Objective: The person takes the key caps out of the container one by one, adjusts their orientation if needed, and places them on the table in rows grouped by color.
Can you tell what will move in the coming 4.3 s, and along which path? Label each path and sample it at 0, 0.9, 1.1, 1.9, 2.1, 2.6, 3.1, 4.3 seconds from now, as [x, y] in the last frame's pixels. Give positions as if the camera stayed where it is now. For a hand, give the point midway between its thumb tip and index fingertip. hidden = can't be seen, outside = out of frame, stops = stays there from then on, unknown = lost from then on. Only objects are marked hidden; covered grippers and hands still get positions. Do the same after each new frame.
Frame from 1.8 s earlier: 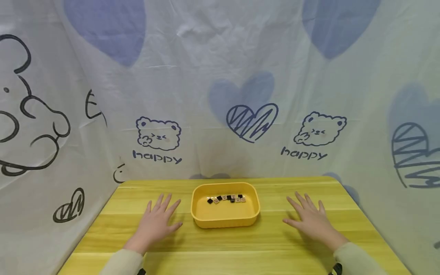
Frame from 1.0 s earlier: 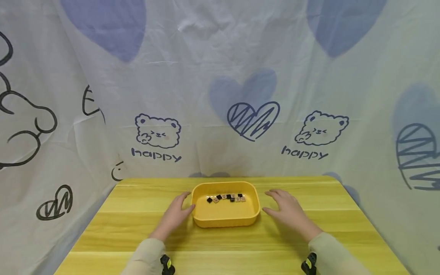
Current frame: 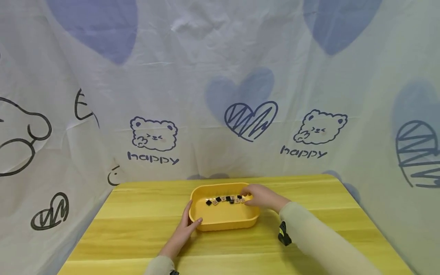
pale pink keycap: [243, 200] [242, 201] [242, 202] [242, 204] [241, 202] [239, 205] [231, 221] [208, 241]
right hand: [240, 196] [240, 200] [240, 200] [244, 202] [242, 201] [235, 204] [228, 219] [205, 238]

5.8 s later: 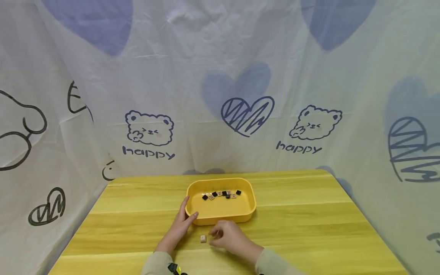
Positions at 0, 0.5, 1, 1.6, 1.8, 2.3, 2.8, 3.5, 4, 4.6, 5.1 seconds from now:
pale pink keycap: [233, 196] [233, 196] [233, 196] [233, 196] [233, 196] [234, 197] [237, 200] [240, 198] [237, 203] [224, 213] [215, 227]
right hand: [208, 234] [217, 218] [228, 201] [231, 195] [232, 196] [237, 194] [238, 199] [239, 197] [234, 201] [223, 210] [215, 223]

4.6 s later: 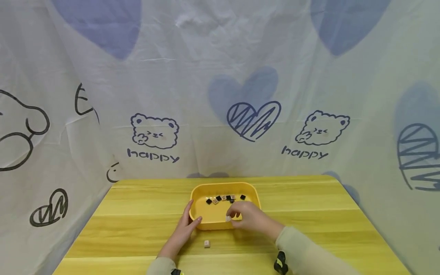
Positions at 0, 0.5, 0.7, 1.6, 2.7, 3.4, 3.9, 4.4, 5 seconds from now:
pale pink keycap: [228, 218] [220, 232] [216, 237] [214, 243] stops
right hand: [227, 215] [219, 228] [216, 233] [214, 239] [213, 240] [218, 237] [225, 216] [222, 204] [216, 201]

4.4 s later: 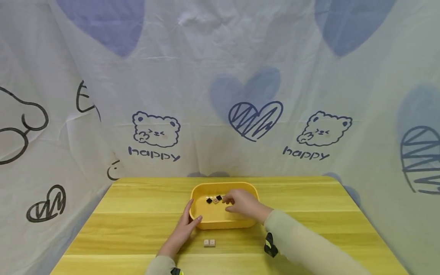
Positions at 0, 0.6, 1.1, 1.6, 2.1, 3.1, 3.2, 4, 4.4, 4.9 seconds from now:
pale pink keycap: [215, 201] [215, 201] [216, 202] [219, 208] [224, 215] [228, 212] [226, 214] [223, 234] [219, 242] [218, 242]
right hand: [222, 203] [216, 201] [215, 203] [217, 208] [223, 213] [225, 210] [224, 212] [221, 230] [217, 239] [216, 240]

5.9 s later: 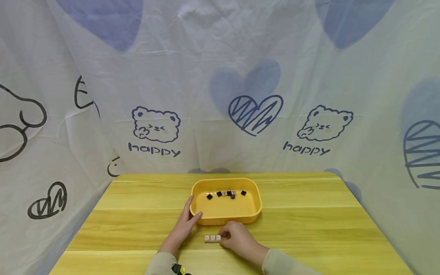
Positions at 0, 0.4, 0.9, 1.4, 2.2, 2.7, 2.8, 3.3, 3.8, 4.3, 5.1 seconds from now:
pale pink keycap: [224, 193] [224, 193] [224, 193] [224, 193] [224, 193] [224, 193] [224, 193] [225, 195] [228, 199] [232, 203] [235, 204]
right hand: [217, 235] [217, 235] [217, 235] [224, 229] [226, 197] [225, 193] [224, 193] [222, 195] [226, 198] [230, 201] [232, 202]

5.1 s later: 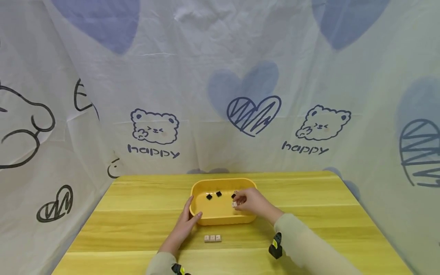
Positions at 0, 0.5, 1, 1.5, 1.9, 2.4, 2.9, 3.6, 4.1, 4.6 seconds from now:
pale pink keycap: [234, 204] [231, 214] [227, 232] [224, 237] stops
right hand: [231, 202] [227, 212] [225, 231] [222, 235] [222, 235] [222, 235] [222, 234] [230, 207] [233, 197] [234, 196]

